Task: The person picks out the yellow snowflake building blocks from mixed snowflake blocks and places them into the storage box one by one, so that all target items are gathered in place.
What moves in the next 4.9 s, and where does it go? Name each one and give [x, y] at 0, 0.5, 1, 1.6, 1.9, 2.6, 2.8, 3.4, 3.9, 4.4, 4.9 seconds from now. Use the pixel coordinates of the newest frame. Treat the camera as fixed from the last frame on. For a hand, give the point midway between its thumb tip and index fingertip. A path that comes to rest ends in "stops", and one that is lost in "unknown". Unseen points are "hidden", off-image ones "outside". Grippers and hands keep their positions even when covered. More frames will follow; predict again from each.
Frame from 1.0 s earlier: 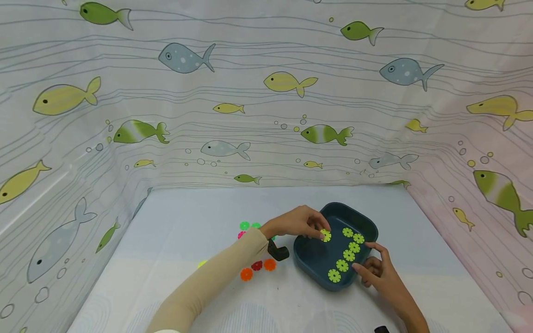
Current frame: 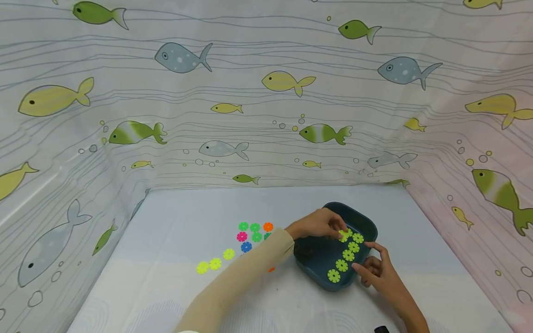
left hand: [341, 236] [343, 237] [342, 241] [341, 244] [343, 243] [339, 232] [333, 230] [307, 235] [281, 237] [256, 237] [235, 248]

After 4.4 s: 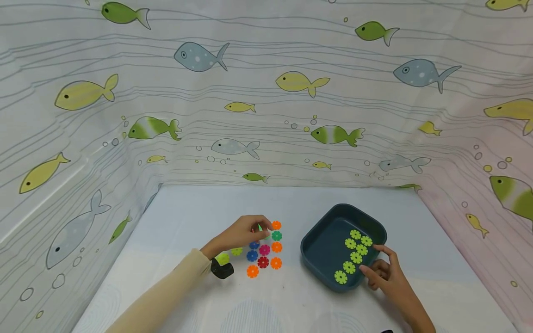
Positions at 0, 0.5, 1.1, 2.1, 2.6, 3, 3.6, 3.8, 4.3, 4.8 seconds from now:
yellow snowflake block: [236, 251] [236, 251] [236, 251] [235, 247] [240, 241] [244, 237] [254, 233] [256, 232] [264, 230] [276, 229]
left hand: [265, 234] [244, 244] [233, 251] [232, 247] [237, 244] [241, 239] [249, 236] [252, 235] [261, 232] [273, 231]

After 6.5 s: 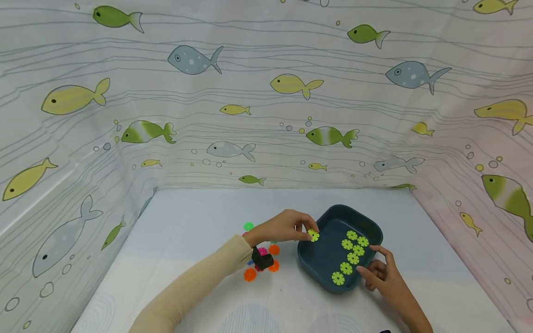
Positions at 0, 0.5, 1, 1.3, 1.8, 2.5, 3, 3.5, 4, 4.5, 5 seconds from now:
yellow snowflake block: [313, 235] [328, 236] [339, 244] [343, 247] [343, 252] stops
left hand: [310, 238] [326, 238] [338, 246] [341, 249] [341, 254] [339, 256] [339, 256] [339, 255] [337, 250] [328, 242] [313, 239]

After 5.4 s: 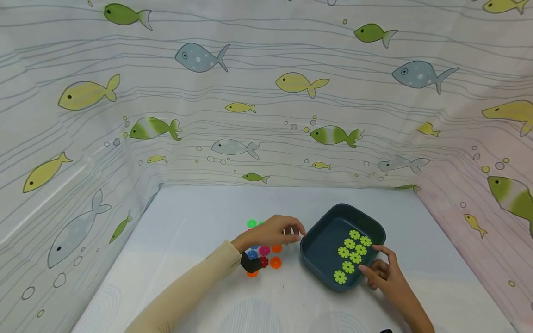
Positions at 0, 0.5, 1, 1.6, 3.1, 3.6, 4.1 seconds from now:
yellow snowflake block: [224, 258] [224, 258] [224, 258] [224, 258] [222, 257] [228, 253] [237, 246]
left hand: [297, 238] [270, 239] [241, 245] [223, 256] [216, 257] [223, 251] [233, 246]

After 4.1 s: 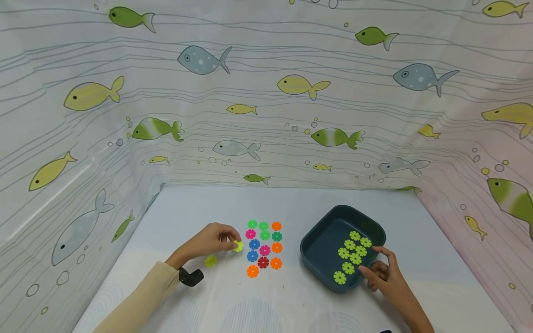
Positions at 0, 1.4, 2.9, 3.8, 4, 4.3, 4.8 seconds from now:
yellow snowflake block: [238, 246] [268, 236] [306, 239] [331, 245] [334, 250] [338, 253] [340, 258]
left hand: [233, 246] [263, 236] [302, 238] [329, 245] [332, 249] [339, 252] [338, 258]

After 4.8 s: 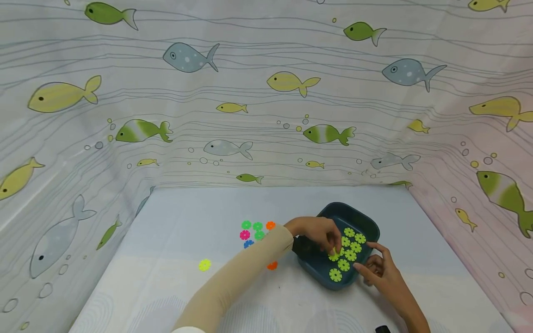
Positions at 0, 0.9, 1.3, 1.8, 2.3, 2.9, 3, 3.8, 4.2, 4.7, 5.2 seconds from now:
left hand: [332, 255] [330, 260] [330, 262] [329, 261] [330, 261] [328, 256] [326, 253] [293, 242] [271, 241] [246, 244] [224, 250]

